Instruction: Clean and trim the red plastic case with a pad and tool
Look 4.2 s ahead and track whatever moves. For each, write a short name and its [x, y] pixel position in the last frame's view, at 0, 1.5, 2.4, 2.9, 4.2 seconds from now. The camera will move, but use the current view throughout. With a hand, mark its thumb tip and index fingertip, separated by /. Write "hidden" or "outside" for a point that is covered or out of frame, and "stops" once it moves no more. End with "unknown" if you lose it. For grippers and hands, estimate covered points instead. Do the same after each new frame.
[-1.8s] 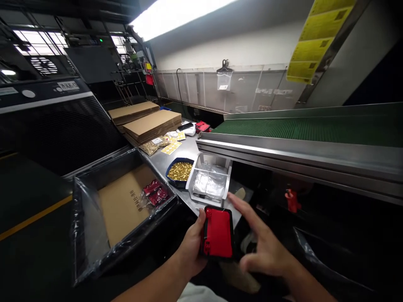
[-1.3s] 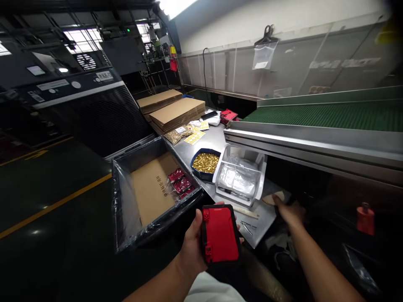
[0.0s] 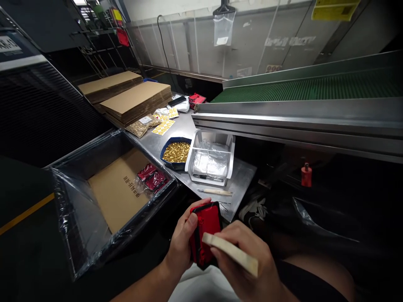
red and black plastic case: [207, 231] [198, 233] [207, 231] [207, 238] [197, 249]
beige cleaning pad: [230, 253] [248, 175] [240, 170] stops
left hand: [195, 212]/[206, 201] [181, 202]/[219, 220] [217, 275]/[216, 209] [219, 286]/[216, 216] [208, 277]/[204, 219]
right hand: [222, 239]/[219, 233] [245, 173]/[251, 173] [219, 250]/[219, 211] [217, 252]/[217, 214] [228, 208]/[229, 206]

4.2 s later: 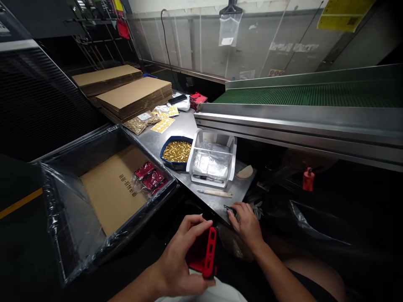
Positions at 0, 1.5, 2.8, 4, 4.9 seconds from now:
red and black plastic case: [203, 252] [217, 256] [217, 256] [208, 248] [205, 237]
metal nail clipper: [230, 210] [252, 240] [246, 241] [259, 235] [230, 253]
left hand: [213, 281]/[211, 221] [212, 272]/[226, 230] [210, 272]/[228, 229] [213, 280]/[220, 217] [221, 258]/[214, 218]
right hand: [230, 210]/[230, 207] [248, 248]/[249, 231] [249, 257]/[245, 234] [260, 240]/[260, 223] [234, 269]/[235, 248]

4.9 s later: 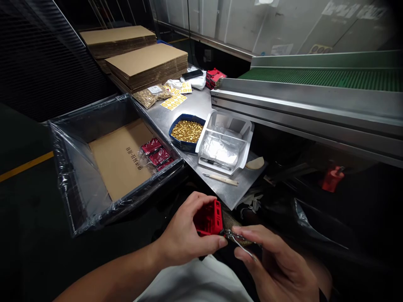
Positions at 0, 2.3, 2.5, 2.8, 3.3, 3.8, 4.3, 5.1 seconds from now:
red and black plastic case: [210, 219] [199, 229] [198, 227] [198, 222] [198, 216] [202, 233] [201, 232] [205, 245]
metal nail clipper: [237, 239] [239, 201] [236, 202] [230, 204] [219, 208] [203, 214] [202, 213] [205, 221]
left hand: [226, 242]/[221, 202] [204, 220]/[201, 222] [202, 227]/[196, 225] unknown
right hand: [239, 255]/[245, 236] [238, 210]/[240, 203] unknown

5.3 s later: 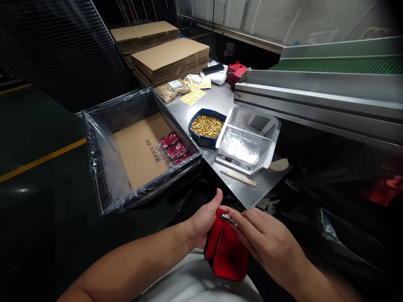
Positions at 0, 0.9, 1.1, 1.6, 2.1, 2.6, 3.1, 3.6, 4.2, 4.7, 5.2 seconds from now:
red and black plastic case: [227, 247] [232, 225] [235, 229] [261, 231] [265, 242] [265, 244] [256, 227] [264, 232] [256, 233] [252, 241] [255, 244]
metal nail clipper: [229, 219] [254, 235] [260, 229] [274, 206] [276, 210] [271, 206] [277, 208] [284, 209] [265, 208] [260, 209] [259, 210]
left hand: [217, 190]/[240, 216] [214, 189]/[236, 204] [216, 189]/[233, 204] [253, 225]/[259, 209] [285, 261]/[262, 227] [273, 261]/[264, 224] [262, 244]/[253, 212] [258, 233]/[252, 222] [263, 221]/[257, 233] [264, 212]/[252, 235] [274, 239]/[261, 240]
right hand: [238, 227]/[229, 211] [267, 241]/[251, 232] [272, 227]/[254, 231] [280, 204]/[267, 214] [283, 204]/[269, 217] [279, 200]/[261, 212] [285, 205]/[266, 209] [296, 203]/[271, 207] [270, 204]/[257, 210] [264, 203]/[251, 210] [263, 203]/[252, 212]

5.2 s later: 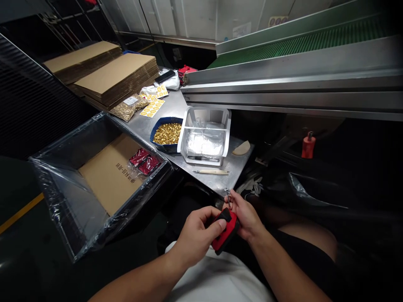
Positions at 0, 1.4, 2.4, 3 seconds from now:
red and black plastic case: [225, 230] [233, 228] [222, 217] [216, 219]
metal nail clipper: [229, 197] [242, 188] [249, 192] [224, 181]
left hand: [230, 221]/[226, 225] [228, 240]/[221, 239] [232, 235]/[227, 197] [215, 235]/[215, 193]
right hand: [230, 189]/[224, 200] [247, 188]/[237, 199] [252, 196]/[238, 194] [222, 183]/[224, 178]

